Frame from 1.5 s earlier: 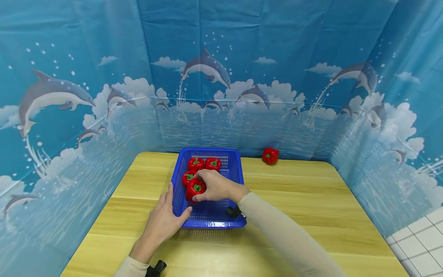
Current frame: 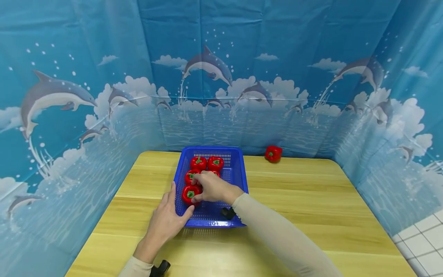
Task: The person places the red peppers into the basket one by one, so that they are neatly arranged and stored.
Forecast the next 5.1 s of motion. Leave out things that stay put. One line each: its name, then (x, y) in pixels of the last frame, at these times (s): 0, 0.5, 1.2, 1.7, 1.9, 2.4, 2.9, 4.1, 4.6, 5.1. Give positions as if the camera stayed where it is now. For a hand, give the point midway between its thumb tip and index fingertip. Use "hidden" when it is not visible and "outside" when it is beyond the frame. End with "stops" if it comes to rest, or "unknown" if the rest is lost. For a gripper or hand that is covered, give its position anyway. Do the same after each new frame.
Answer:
right hand: (199, 193) (206, 190) (234, 169) (261, 161) (271, 158) (278, 157) (278, 154) (276, 159) stops

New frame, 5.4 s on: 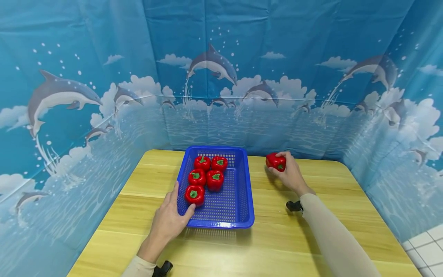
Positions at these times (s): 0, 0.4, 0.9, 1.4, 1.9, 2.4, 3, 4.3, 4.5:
red bell pepper: (276, 162) (274, 164) (272, 167) (270, 168) (270, 169) (270, 172) (269, 176) (265, 175) (263, 175)
right hand: (280, 161) (279, 163) (277, 165) (275, 167) (275, 168) (274, 170) (273, 174) (269, 174) (267, 174)

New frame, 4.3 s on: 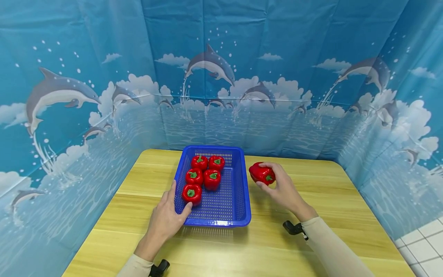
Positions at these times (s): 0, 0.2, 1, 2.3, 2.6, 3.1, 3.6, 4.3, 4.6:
red bell pepper: (262, 174) (260, 173) (252, 172) (225, 176) (221, 179) (216, 185) (213, 191) stops
right hand: (266, 173) (264, 173) (254, 172) (225, 175) (222, 178) (219, 186) (216, 193) stops

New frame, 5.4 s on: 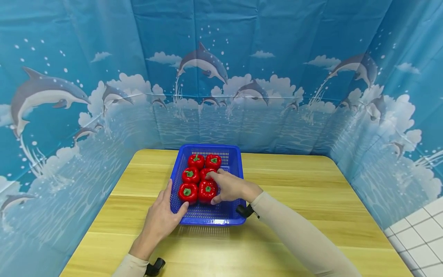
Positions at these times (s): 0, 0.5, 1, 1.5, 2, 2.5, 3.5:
right hand: (215, 190) (216, 188) (220, 184) (227, 185) (240, 186) (254, 188) (264, 192)

